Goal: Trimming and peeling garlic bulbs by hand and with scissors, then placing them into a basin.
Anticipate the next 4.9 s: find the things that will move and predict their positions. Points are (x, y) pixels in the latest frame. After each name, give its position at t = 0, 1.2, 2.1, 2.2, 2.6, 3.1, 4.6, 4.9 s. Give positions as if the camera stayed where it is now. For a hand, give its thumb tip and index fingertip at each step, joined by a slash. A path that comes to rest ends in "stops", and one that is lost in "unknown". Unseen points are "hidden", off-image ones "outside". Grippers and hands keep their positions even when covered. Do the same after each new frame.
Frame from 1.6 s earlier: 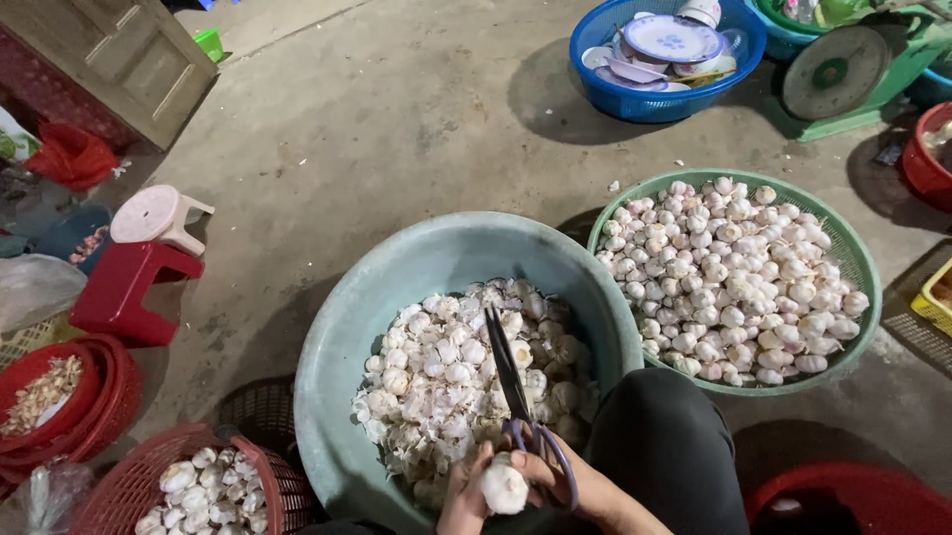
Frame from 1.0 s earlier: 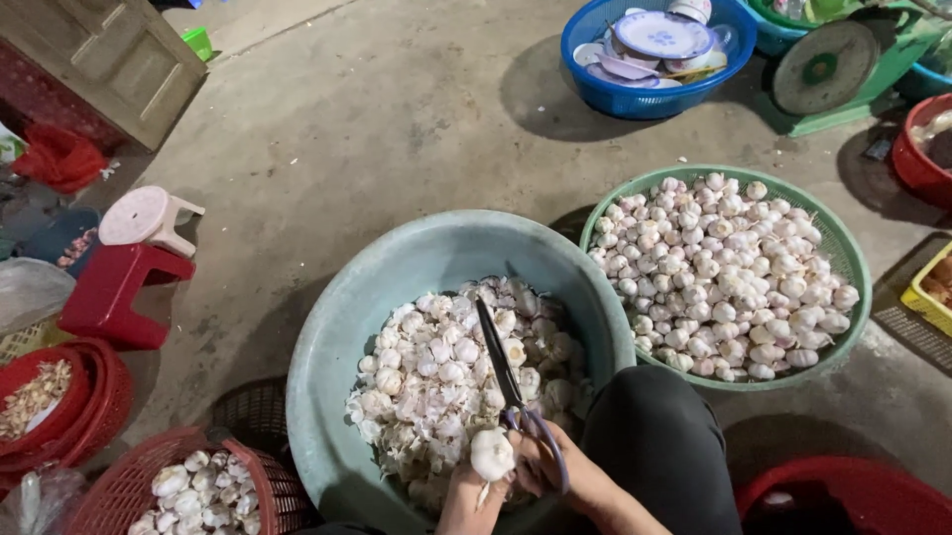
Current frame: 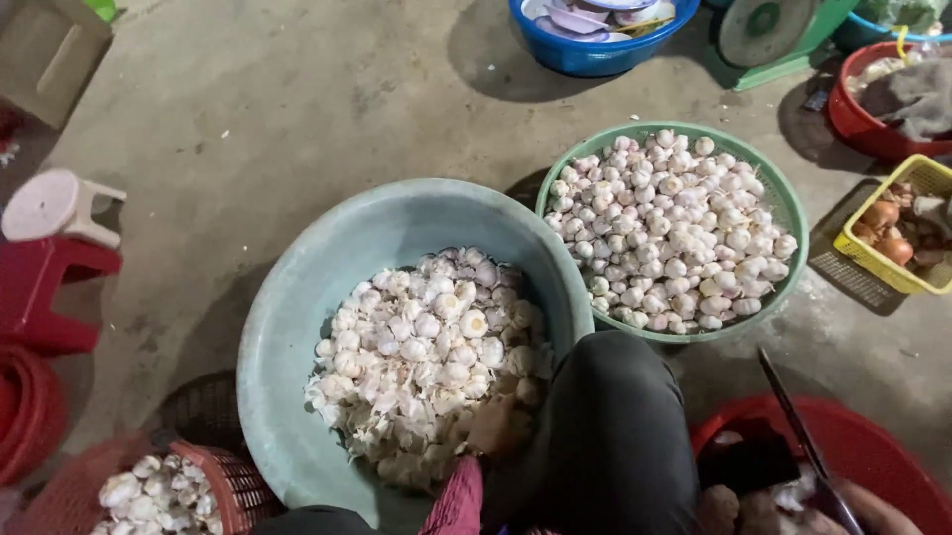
purple-handled scissors: hidden (465, 395) (421, 430) (415, 434) (392, 452) stops
white garlic bulb: hidden (442, 418) (449, 414) (457, 420) (468, 431) (471, 429) (438, 412) (438, 409)
left hand: (524, 421)/(515, 409) (427, 427)/(436, 391) (462, 444)/(437, 391) (467, 445)/(451, 395) (472, 441)/(465, 401) (458, 445)/(454, 403) (420, 422)/(426, 390) (450, 433)/(424, 392)

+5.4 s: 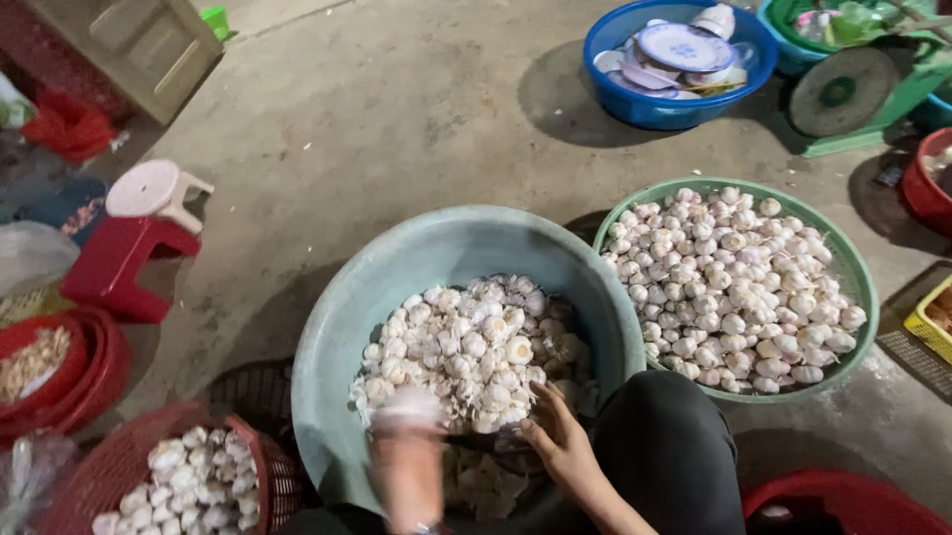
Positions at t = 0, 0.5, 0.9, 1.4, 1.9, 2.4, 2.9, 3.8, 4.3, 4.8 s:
white garlic bulb: hidden hidden hidden (462, 397) (484, 397) (488, 414) (476, 404) (483, 401) (466, 408) (515, 416)
left hand: (413, 431)/(398, 410) (494, 422)/(474, 400) (505, 414)/(483, 406) (429, 390)/(455, 378) (455, 399)/(463, 380) (482, 414)/(484, 376) (466, 418)/(457, 385) (482, 420)/(473, 373) (436, 409)/(471, 404) (485, 399)/(492, 382)
right hand: (525, 426)/(535, 387) (523, 425)/(525, 391) (489, 420)/(474, 409) (476, 421)/(473, 379) (493, 405)/(475, 403) (510, 390)/(492, 400) (509, 388)/(498, 379) (516, 387)/(515, 409) (483, 420)/(489, 437) (491, 445)/(495, 384)

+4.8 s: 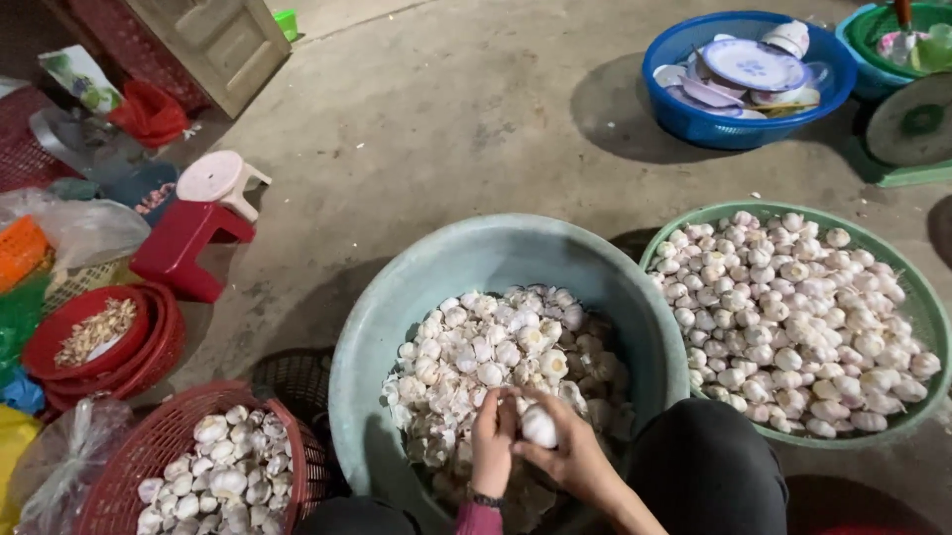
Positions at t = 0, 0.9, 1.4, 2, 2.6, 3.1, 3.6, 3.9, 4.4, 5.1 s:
small white garlic bulb: hidden hidden hidden hidden hidden hidden (476, 382) (492, 407) (489, 420) hidden
left hand: (509, 407)/(516, 391) (448, 396)/(436, 372) (462, 350)/(482, 339) (179, 529)/(186, 523) (246, 400)/(244, 390) (429, 400)/(413, 381) (455, 359)/(484, 367) (481, 417)/(480, 387) (485, 445)/(481, 407) (390, 379)/(378, 367)
right hand: (513, 453)/(520, 393) (753, 493)/(761, 436) (562, 403)/(558, 381) (544, 400)/(537, 381) (544, 402)/(537, 383) (529, 395)/(526, 386) (514, 403)/(513, 381) (510, 423)/(499, 395) (503, 441)/(494, 407) (531, 400)/(522, 375)

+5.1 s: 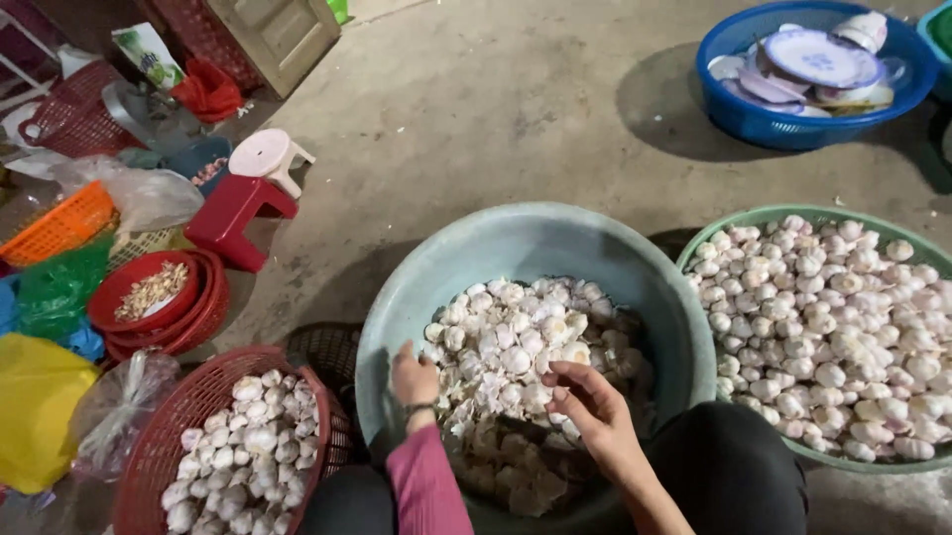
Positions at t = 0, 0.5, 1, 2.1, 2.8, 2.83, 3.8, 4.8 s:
white garlic bulb: hidden hidden (506, 395) (530, 391) (510, 398) (510, 399) (526, 409) (547, 406)
left hand: (422, 360)/(412, 347) (462, 375)/(445, 372) (487, 375)/(505, 373) (524, 427)/(527, 380) (498, 393)/(510, 376) (493, 392)/(510, 375) (506, 399)/(512, 397) (537, 426)/(527, 385)
right hand: (559, 396)/(551, 369) (552, 397)/(547, 383) (519, 420)/(515, 371) (529, 400)/(543, 382) (537, 400)/(539, 373) (533, 402)/(532, 373) (530, 425)/(532, 376) (563, 381)/(534, 384)

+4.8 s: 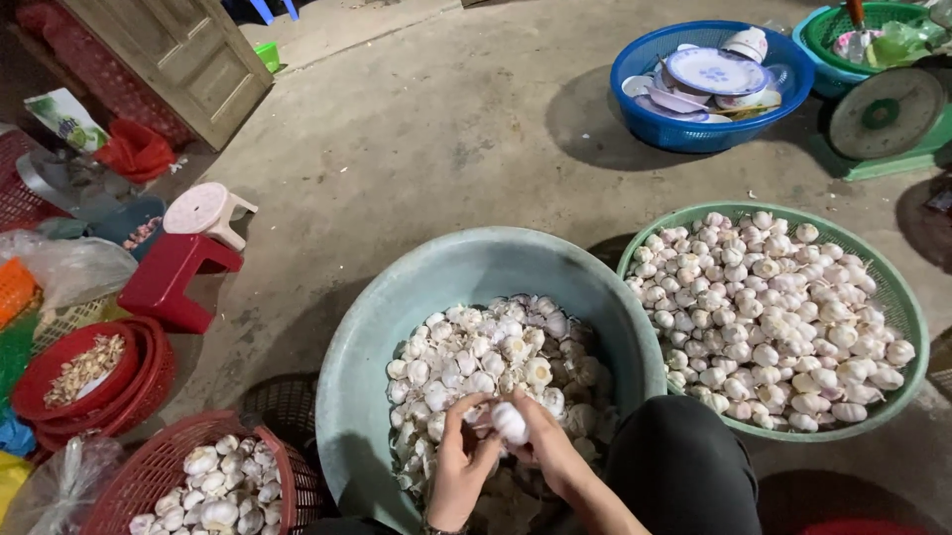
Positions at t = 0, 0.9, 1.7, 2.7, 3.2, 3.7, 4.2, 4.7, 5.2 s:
white garlic bulb: hidden hidden hidden (534, 400) (516, 448) (516, 454) (505, 444) (486, 442) (489, 445)
left hand: (501, 444)/(487, 404) (523, 440)/(506, 436) (511, 437)/(507, 430) (534, 412)/(537, 385) (505, 446)/(506, 409) (520, 462)/(517, 424) (504, 469)/(501, 435) (493, 467)/(473, 433) (479, 465)/(469, 455)
right hand: (521, 395)/(495, 402) (535, 391)/(509, 406) (539, 392)/(524, 404) (813, 518)/(823, 495) (521, 429)/(516, 432) (530, 420)/(516, 441) (523, 423)/(504, 424) (505, 457)/(499, 424) (499, 463)/(492, 429)

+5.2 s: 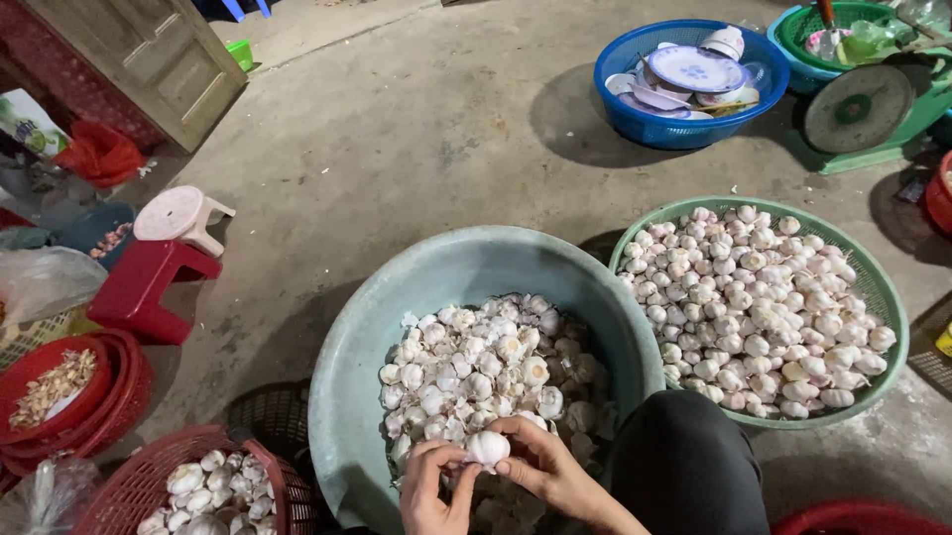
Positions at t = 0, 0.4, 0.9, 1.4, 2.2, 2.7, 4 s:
white garlic bulb: (486, 449) (490, 437) (483, 449) (460, 434) (505, 454) (491, 445) (480, 445)
left hand: (476, 470)/(466, 461) (468, 472)/(455, 450) (489, 475)/(478, 430) (454, 448)/(443, 440) (496, 460)/(489, 425) (480, 456)/(469, 414) (469, 438)/(479, 426)
right hand: (498, 467)/(489, 433) (508, 447)/(493, 424) (505, 462)/(499, 438) (504, 474)/(506, 468) (514, 432)/(500, 436) (515, 434)/(515, 453) (514, 458)/(508, 444)

